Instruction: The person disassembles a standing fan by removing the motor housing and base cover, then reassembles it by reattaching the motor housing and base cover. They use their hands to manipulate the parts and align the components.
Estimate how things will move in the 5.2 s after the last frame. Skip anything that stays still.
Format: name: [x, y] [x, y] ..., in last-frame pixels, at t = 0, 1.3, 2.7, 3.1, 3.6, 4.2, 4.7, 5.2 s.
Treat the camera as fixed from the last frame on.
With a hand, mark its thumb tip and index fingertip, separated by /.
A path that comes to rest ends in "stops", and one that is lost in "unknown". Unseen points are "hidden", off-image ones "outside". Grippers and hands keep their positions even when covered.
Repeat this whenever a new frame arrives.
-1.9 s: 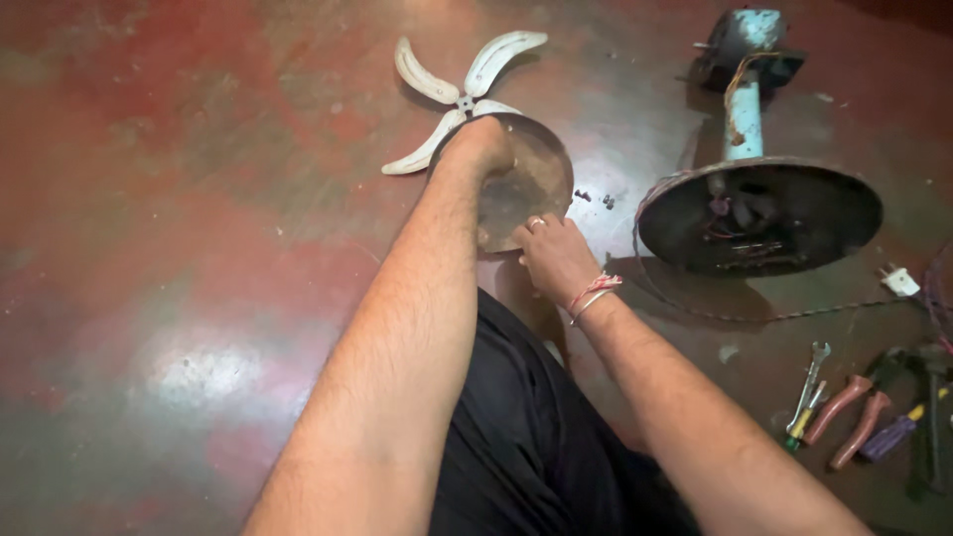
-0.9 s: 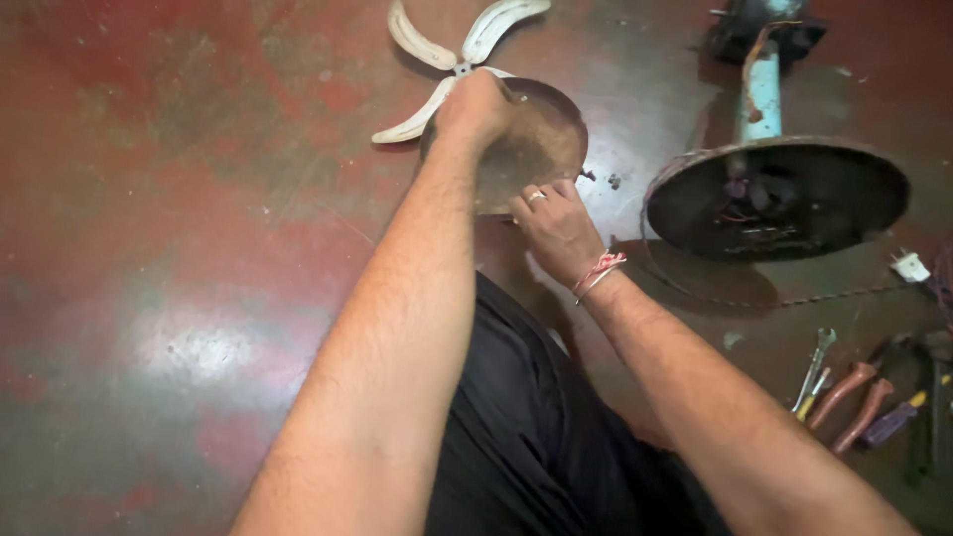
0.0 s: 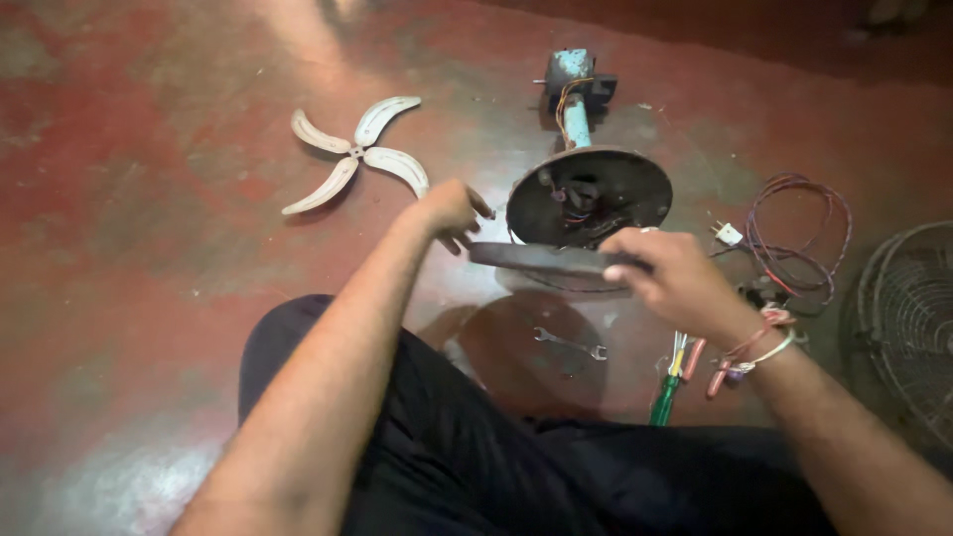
round rusty metal base cover: [554, 261] [586, 224] [583, 211] stops
left hand: [475, 224]/[491, 213] [523, 222]/[515, 203] [523, 213]/[512, 195] [522, 210]/[510, 193] [522, 206]/[507, 190] [523, 200]/[517, 159] stops
right hand: [608, 273]/[605, 251] [660, 223]/[666, 220] [638, 235]/[641, 224] [646, 231]/[649, 225] [639, 231]/[640, 228] [634, 233]/[642, 216] stops

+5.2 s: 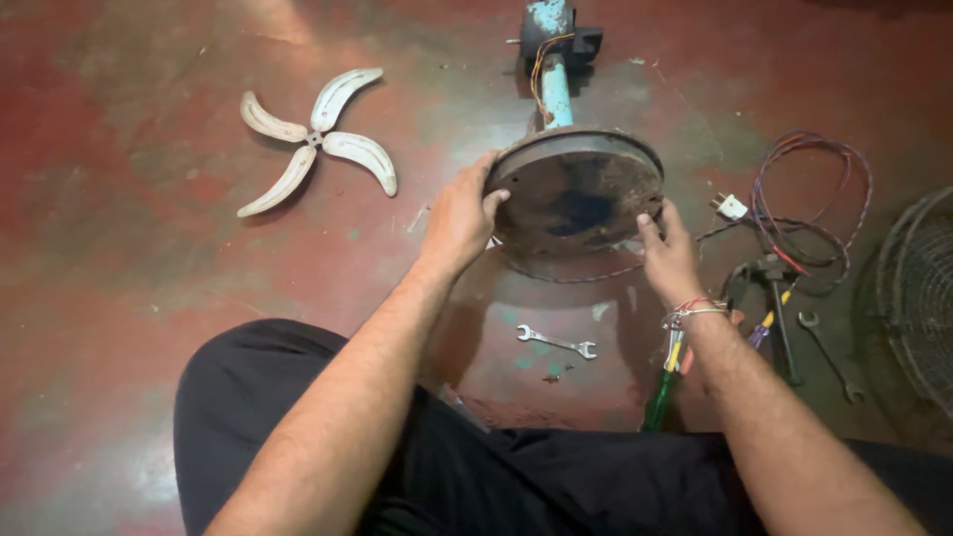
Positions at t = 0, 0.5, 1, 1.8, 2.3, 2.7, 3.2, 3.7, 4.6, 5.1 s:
round rusty metal base cover: [575, 195] [574, 196] [572, 194] [574, 196] [578, 189] [584, 191] [587, 191] [594, 189] [596, 188] [604, 199]
small dark screw: [551, 378] [551, 378] [551, 378] [551, 378] [551, 378] [581, 317] [619, 243] [648, 217] [644, 209] [646, 208]
left hand: [505, 193]/[493, 149] [504, 192]/[494, 150] [503, 193]/[493, 148] [503, 194]/[494, 152] [505, 190]/[493, 148] [516, 192]/[498, 128] [540, 210]/[563, 139] [560, 212]/[571, 145] [553, 205]/[572, 139] [608, 198]/[640, 147]
right hand: [642, 217]/[649, 197] [642, 221]/[641, 211] [637, 219]/[638, 220] [637, 220]/[633, 221] [575, 305]/[588, 300] [557, 371]/[551, 362] [625, 237]/[620, 233] [653, 225]/[652, 215] [643, 219]/[650, 210] [640, 217]/[649, 208]

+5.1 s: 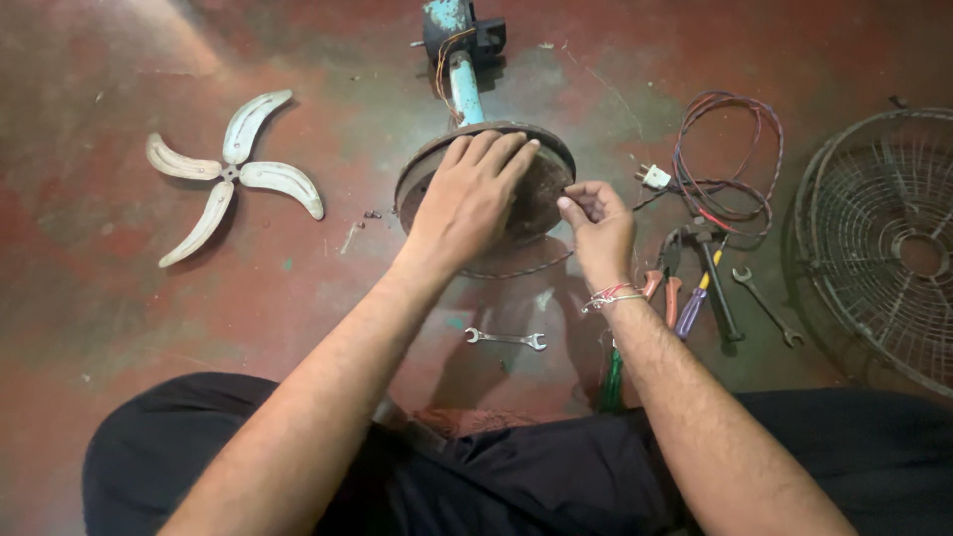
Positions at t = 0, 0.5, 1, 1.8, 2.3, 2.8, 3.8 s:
left hand: [511, 194]/[529, 139] [521, 184]/[533, 134] [442, 189]/[437, 143] [467, 205]/[461, 143] [458, 198]/[446, 150] [460, 212]/[420, 164] [446, 191]/[419, 202]
right hand: [562, 202]/[569, 193] [559, 203]/[565, 196] [564, 200]/[575, 195] [567, 195]/[575, 195] [568, 196]/[576, 198] [574, 200]/[585, 199] [591, 204]/[598, 205]

